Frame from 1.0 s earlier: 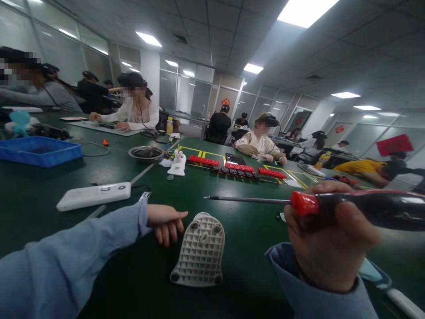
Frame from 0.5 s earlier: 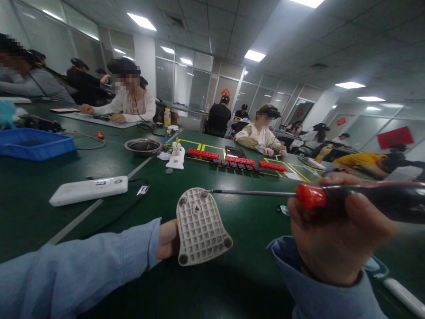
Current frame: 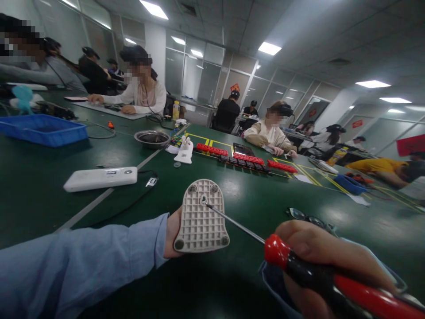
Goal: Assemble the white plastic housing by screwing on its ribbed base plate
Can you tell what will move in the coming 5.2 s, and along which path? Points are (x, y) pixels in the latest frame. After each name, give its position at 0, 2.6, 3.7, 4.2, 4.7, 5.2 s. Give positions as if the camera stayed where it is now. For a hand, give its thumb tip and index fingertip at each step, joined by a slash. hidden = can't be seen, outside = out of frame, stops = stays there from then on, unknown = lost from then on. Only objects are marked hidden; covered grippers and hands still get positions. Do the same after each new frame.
white plastic housing with ribbed base: (202, 218) (201, 217) (202, 220) (202, 219) (209, 229) (207, 250)
red and black screwdriver: (296, 264) hidden hidden hidden (252, 191) (220, 207)
small white forked bracket: hidden (182, 193) (186, 194) (186, 195) (202, 191) (212, 220)
left hand: (201, 198)/(219, 213) (190, 208)/(203, 209) (192, 207)/(207, 211) (195, 205)/(207, 211) (205, 217)/(212, 210) (199, 248)/(217, 219)

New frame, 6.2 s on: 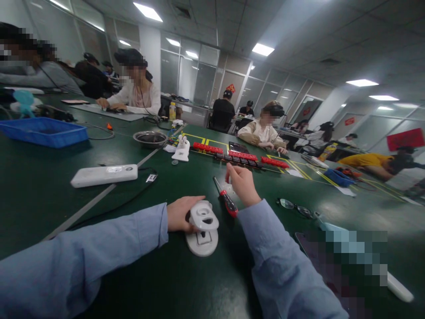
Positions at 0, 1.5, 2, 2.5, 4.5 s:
white plastic housing with ribbed base: (203, 228) (208, 180) (212, 181) (213, 178) (187, 227)
small white forked bracket: (229, 189) (246, 200) stops
left hand: (197, 230)/(204, 197) (191, 178)/(205, 174) (198, 179)/(206, 175) (202, 179)/(208, 174) (180, 179)/(184, 176)

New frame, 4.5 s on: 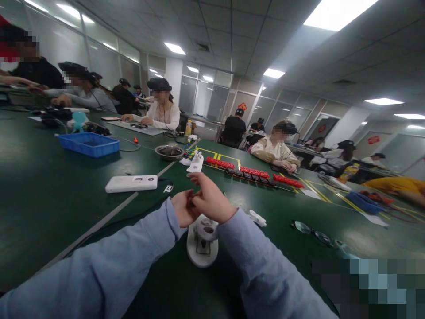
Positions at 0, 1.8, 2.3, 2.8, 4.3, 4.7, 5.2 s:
white plastic housing with ribbed base: (203, 239) (214, 238) (217, 237) (220, 237) (219, 240) (219, 216) (217, 217)
small white forked bracket: (257, 219) (221, 213) (224, 214) (226, 214) (221, 218) (214, 194) (217, 195)
small round metal washer: hidden hidden hidden hidden (248, 191) (227, 207) hidden
left hand: (197, 193)/(201, 190) (214, 232)/(215, 218) unknown
right hand: (201, 195)/(191, 176) (228, 197)/(214, 202) (222, 194)/(216, 214) (237, 187)/(231, 197) (251, 187)/(249, 190) (233, 207)/(231, 209) (224, 212)/(224, 213)

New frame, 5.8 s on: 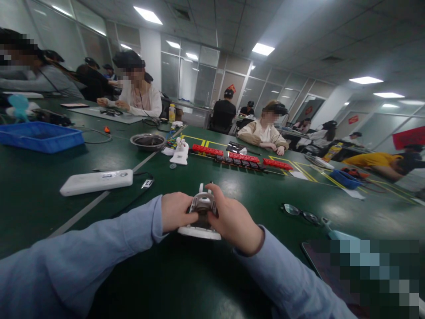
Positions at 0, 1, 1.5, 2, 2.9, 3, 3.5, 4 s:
white plastic housing with ribbed base: (201, 220) (200, 225) (204, 235) stops
red and black screwdriver: (223, 208) (223, 208) (223, 208) (219, 194) (262, 166) (266, 163) (312, 183) (311, 183)
left hand: (196, 213)/(192, 215) (199, 213)/(192, 215) (201, 216)/(192, 223) (185, 201)/(186, 192) (190, 185)/(194, 179) (191, 182)/(195, 175) (201, 186)/(209, 174) (201, 187)/(209, 175)
right hand: (212, 213)/(206, 188) (211, 215)/(204, 198) (211, 211)/(208, 199) (218, 202)/(218, 197) (251, 174)/(253, 164) (257, 167)/(258, 162) (287, 174)/(281, 175) (290, 174)/(284, 177)

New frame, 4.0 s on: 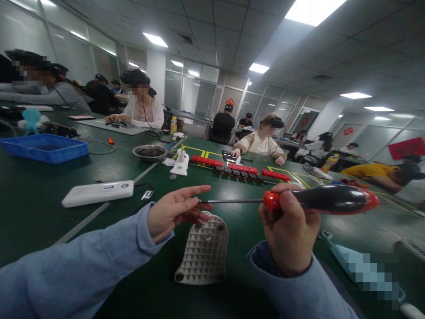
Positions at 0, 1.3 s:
red and black screwdriver: (297, 200) (294, 192)
small screw: (201, 202) (207, 193)
left hand: (200, 200)/(209, 188) (191, 200)/(189, 209)

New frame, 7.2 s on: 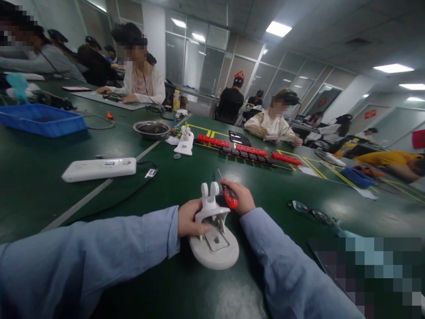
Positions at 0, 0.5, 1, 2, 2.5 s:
white plastic housing with ribbed base: (214, 237) (207, 245) (208, 231) (211, 206) (221, 175)
small white forked bracket: (210, 195) (213, 212) (209, 216) hidden hidden
left hand: (210, 229)/(221, 211) (201, 238)/(220, 216) unknown
right hand: (224, 193)/(222, 183) (231, 191)/(222, 182) (215, 181)/(216, 212) (225, 174)/(208, 185) (237, 159)/(235, 156)

